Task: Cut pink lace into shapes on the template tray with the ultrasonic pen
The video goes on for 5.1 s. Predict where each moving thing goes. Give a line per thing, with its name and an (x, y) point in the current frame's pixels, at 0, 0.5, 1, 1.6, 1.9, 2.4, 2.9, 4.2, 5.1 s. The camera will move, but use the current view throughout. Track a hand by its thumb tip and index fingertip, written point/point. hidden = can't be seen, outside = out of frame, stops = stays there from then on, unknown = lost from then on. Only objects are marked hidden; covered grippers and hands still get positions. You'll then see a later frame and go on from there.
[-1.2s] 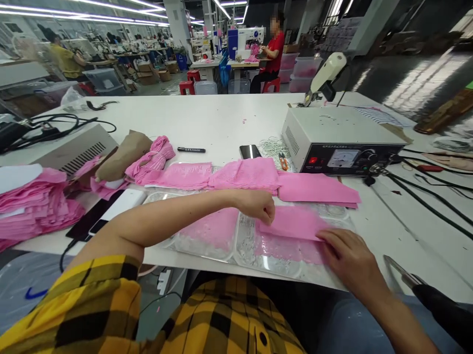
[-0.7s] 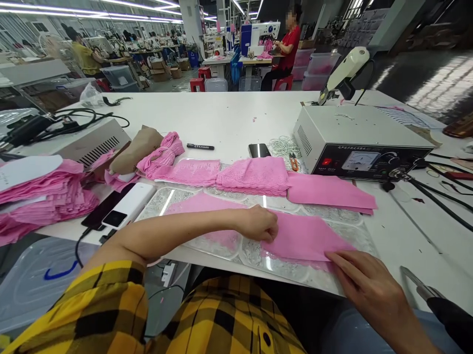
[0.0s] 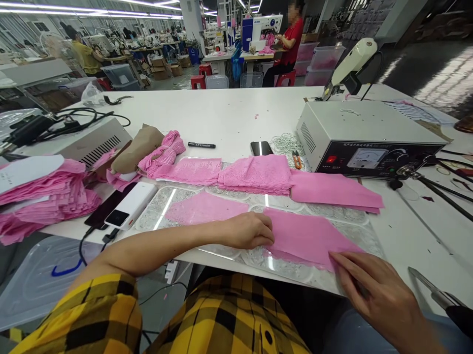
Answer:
pink fabric panel: (307, 239) (295, 232) (255, 222) (220, 224) (217, 222) (207, 219) (203, 218) (218, 200) (218, 200)
pink fabric panel: (307, 243) (297, 246) (297, 246) (297, 246) (297, 246) (297, 246) (297, 246) (319, 238) (315, 236)
left hand: (271, 243)/(272, 249) (271, 235)/(273, 240) (245, 195)/(248, 215) (210, 214)/(212, 211) (202, 208)/(209, 206) (191, 204)/(204, 196) (174, 211)/(171, 218) (282, 244)/(298, 233) (332, 277)/(366, 269)
right hand: (340, 267)/(330, 253) (318, 250)/(312, 243) (259, 207)/(252, 206) (251, 216)/(253, 217) (245, 214)/(247, 217) (231, 233)/(225, 230) (232, 233)/(224, 230) (380, 278)/(374, 266) (383, 292)/(382, 277)

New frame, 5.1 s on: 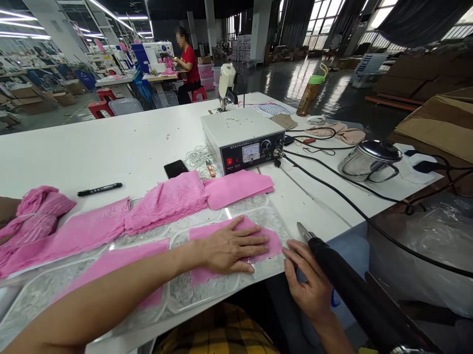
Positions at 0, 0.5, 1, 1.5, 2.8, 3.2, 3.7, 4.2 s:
ultrasonic pen with black handle: (356, 295) (356, 295) (359, 289) hidden (336, 261) (331, 259) (333, 259) (329, 259)
right hand: (288, 262)/(282, 251) (288, 262)/(282, 250) (318, 262)/(346, 251) unknown

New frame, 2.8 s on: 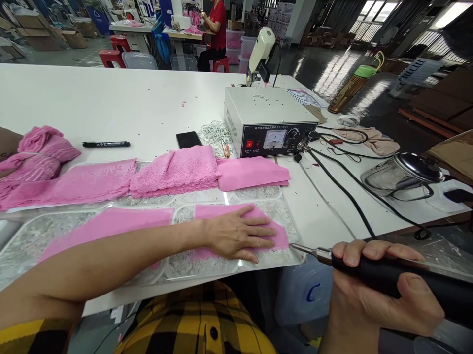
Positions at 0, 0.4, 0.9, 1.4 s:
right hand: (402, 281)/(394, 259) (391, 275)/(385, 252) (391, 273)/(384, 251) (378, 266)/(381, 255)

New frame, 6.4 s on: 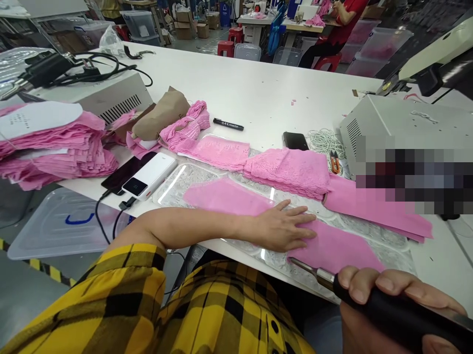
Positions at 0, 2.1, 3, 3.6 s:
ultrasonic pen with black handle: (399, 313) (359, 292) (341, 276) (334, 273)
left hand: (307, 247)/(313, 236) (236, 246)/(254, 236) (236, 246)/(253, 235) (235, 246)/(252, 233)
right hand: (443, 337)/(411, 299) (387, 305)/(366, 277) (344, 278)/(336, 254) (327, 270)/(326, 258)

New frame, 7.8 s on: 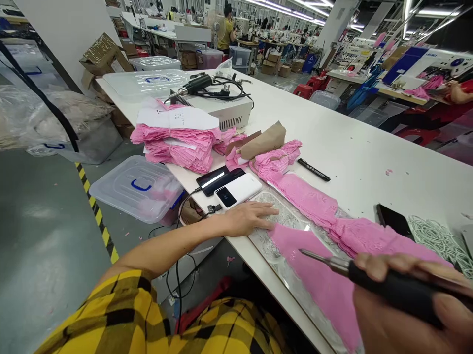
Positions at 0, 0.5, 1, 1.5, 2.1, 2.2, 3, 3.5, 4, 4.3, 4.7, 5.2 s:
ultrasonic pen with black handle: (406, 293) (376, 258) (370, 255) (374, 256) (380, 248) (379, 248) (376, 249) (432, 255) (468, 266) outside (461, 268) (456, 260)
left hand: (253, 221)/(271, 229) (255, 222)/(272, 230) (255, 223)/(272, 231) (256, 223)/(272, 230) (254, 221)/(270, 230) (254, 221)/(270, 230) (254, 221)/(269, 230) (252, 218)/(269, 228) (282, 235)/(300, 240) (303, 247)/(309, 243) stops
right hand: (421, 287)/(407, 267) (339, 242)/(339, 232) (333, 241)/(334, 231) (336, 239)/(339, 232) (336, 228)/(343, 224) (335, 227)/(341, 224) (331, 228)/(338, 226) (379, 234)/(391, 210) (420, 238)/(425, 235) (419, 242)/(420, 238) (413, 239)/(415, 236) (402, 232)/(407, 234)

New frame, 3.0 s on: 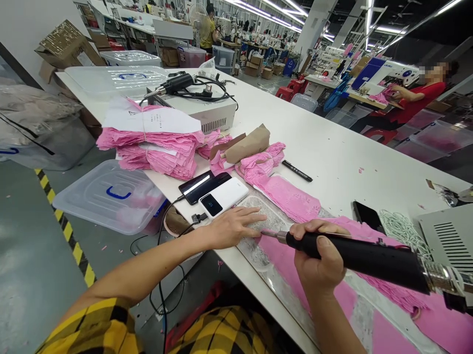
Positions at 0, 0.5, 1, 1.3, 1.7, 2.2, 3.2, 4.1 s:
ultrasonic pen with black handle: (358, 257) (408, 261) (435, 265) (439, 270) (429, 266) (425, 259) outside outside
left hand: (241, 228)/(257, 237) (240, 226)/(257, 235) (270, 242)/(287, 245) (290, 253)/(295, 248) (288, 254)/(295, 248) (287, 252)/(293, 248) (330, 312)/(337, 304) (326, 312)/(336, 304)
right hand: (316, 236)/(323, 233) (361, 241)/(369, 216) (394, 240)/(397, 236) (393, 244)/(393, 240) (388, 241)/(390, 237) (378, 234)/(382, 236) outside outside

